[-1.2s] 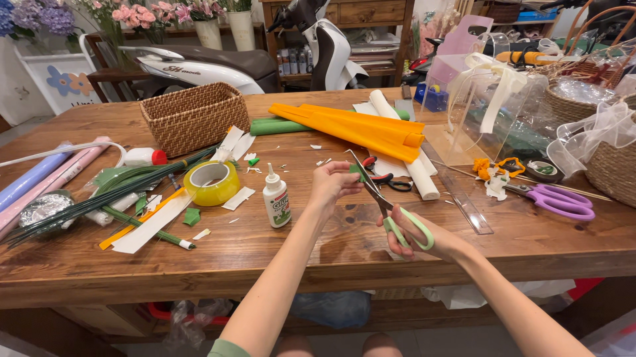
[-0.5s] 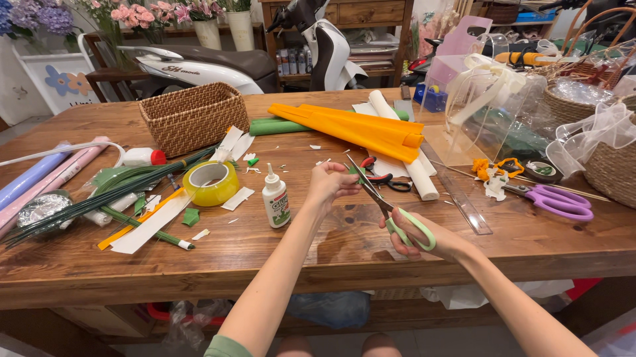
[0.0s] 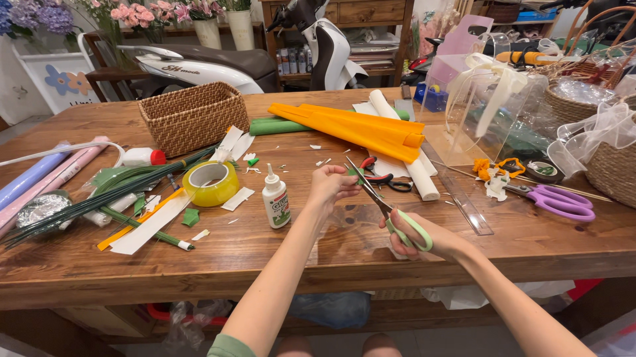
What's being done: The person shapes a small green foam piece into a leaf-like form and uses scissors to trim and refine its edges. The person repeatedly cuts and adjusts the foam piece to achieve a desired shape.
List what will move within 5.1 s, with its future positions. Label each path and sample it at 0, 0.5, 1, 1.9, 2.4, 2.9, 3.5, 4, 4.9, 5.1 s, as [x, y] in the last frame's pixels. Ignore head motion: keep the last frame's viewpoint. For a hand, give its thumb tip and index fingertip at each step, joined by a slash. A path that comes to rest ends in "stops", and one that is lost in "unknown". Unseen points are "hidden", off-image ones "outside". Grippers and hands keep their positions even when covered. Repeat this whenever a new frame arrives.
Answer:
scissors with light green handles: [388, 210] [399, 205] [396, 198] stops
small green foam piece: [355, 174] [355, 176] [362, 181] [353, 195] [355, 198] [353, 197] [355, 199] [358, 205] stops
left hand: [357, 177]/[344, 170] [357, 179]/[352, 175] [365, 185]/[360, 182] [355, 196]/[351, 194] [362, 201]/[358, 198] [359, 198]/[356, 197] [361, 197]/[358, 197] [364, 189]/[361, 203] [367, 201]/[360, 198] [365, 200]/[350, 200]
right hand: [384, 205]/[391, 247] [406, 221]/[412, 200] [369, 184]/[369, 190] [361, 203]/[360, 204] [362, 205]/[360, 207] [361, 204]/[359, 205] [362, 205]/[359, 207] [363, 207]/[361, 213] [365, 205]/[361, 207] [366, 206]/[361, 207]

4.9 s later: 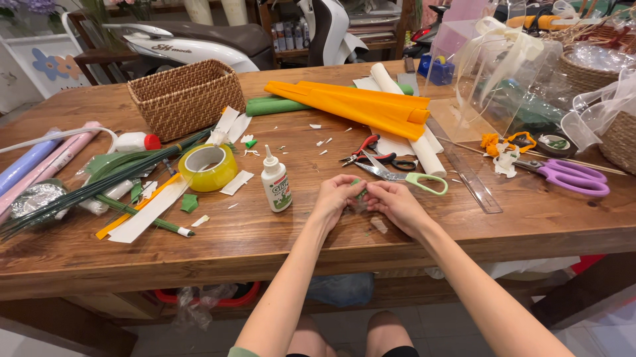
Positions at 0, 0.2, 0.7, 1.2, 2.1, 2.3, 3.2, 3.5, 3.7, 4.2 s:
small green foam piece: [359, 188] [361, 189] [371, 169] [374, 164] [370, 184] [367, 183] [364, 184] [363, 184] [365, 184] [352, 166]
left hand: [368, 181]/[361, 179] [366, 181]/[351, 181] [372, 168]/[372, 177] [376, 166]/[375, 171] [369, 183]/[365, 186] [367, 183]/[364, 187] [347, 176]/[355, 181] [349, 177]/[355, 179] [346, 176]/[354, 177] [362, 165]/[358, 166]
right hand: [367, 186]/[362, 188] [367, 187]/[362, 188] [375, 176]/[373, 177] [383, 168]/[379, 170] [372, 186]/[374, 180] [369, 188]/[372, 181] [378, 181]/[381, 182] [378, 183]/[383, 183] [381, 182]/[386, 183] [368, 165]/[371, 161]

